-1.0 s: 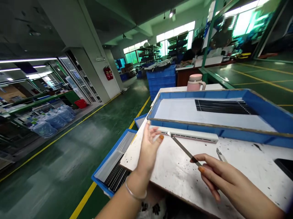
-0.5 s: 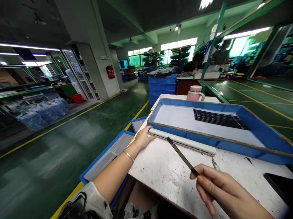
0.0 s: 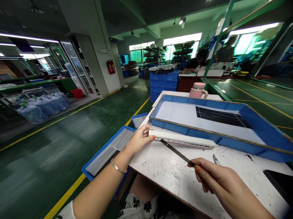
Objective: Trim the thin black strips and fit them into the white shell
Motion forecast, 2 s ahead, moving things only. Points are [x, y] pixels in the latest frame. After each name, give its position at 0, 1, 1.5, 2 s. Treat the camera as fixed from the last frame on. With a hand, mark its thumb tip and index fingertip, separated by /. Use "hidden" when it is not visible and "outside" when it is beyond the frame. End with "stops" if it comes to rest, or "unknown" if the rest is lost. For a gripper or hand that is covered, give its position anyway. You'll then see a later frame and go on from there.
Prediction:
white train shell with red stripe: [182, 140] [173, 158] [173, 158] [175, 160]
thin black strip: [181, 156] [170, 161] stops
left hand: [157, 135]/[154, 130] [145, 147]/[147, 144] [146, 147]/[147, 144] [151, 154]/[148, 145]
right hand: [194, 165]/[191, 177] [178, 168]/[182, 177] [178, 168]/[182, 174] [178, 165]/[182, 173]

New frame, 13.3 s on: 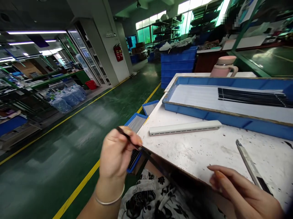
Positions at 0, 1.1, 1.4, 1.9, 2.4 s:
white train shell with red stripe: [185, 128] [191, 137] [192, 141] [186, 142] [187, 146]
thin black strip: [153, 161] [185, 151] [178, 146] [175, 146] [174, 149]
left hand: [129, 133]/[132, 136] [156, 135]/[156, 132] [156, 136]/[156, 135] [160, 142]/[157, 136] [162, 145]/[157, 136]
right hand: [209, 177]/[204, 166] [191, 155]/[195, 164] [183, 148]/[188, 157] [182, 147]/[188, 155] [180, 149]/[188, 159]

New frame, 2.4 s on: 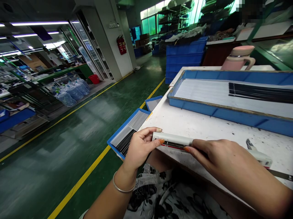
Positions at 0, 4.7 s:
white train shell with red stripe: [195, 144] [202, 117]
thin black strip: [179, 146] [181, 183]
silver utility knife: [252, 147] [273, 168]
left hand: [167, 141]/[161, 132] [193, 169]/[189, 173]
right hand: [186, 147]/[194, 157] [264, 181]/[253, 164]

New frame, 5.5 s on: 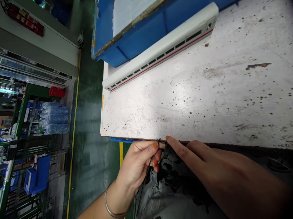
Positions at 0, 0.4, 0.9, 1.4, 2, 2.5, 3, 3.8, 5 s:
thin black strip: [158, 148] [160, 143] stops
right hand: [198, 171]/[167, 140] [193, 164]/[169, 139] [189, 158]/[167, 138] [183, 158]/[167, 137] [188, 162]/[168, 136] [182, 155]/[164, 137] [190, 161]/[167, 138] [188, 158]/[166, 137] [191, 162]/[169, 137]

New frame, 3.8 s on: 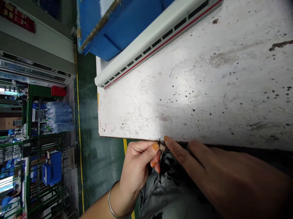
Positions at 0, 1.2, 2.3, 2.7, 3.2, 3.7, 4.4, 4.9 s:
thin black strip: [159, 144] [159, 144] [160, 143] [160, 144] [159, 144] [149, 172] [163, 162] [157, 148]
silver utility knife: hidden hidden hidden hidden hidden [178, 145] [178, 154] hidden
left hand: [161, 142]/[158, 164] [161, 142]/[159, 165] [162, 142]/[159, 165] [162, 142]/[159, 164] [162, 142]/[158, 164] [158, 146]/[157, 170] [171, 163]/[175, 173] [158, 144]/[158, 165]
right hand: [190, 162]/[165, 138] [194, 166]/[169, 138] [194, 164]/[168, 137] [193, 165]/[167, 140] [193, 167]/[168, 137] [201, 162]/[171, 134] [176, 156]/[190, 177] [209, 175]/[172, 140]

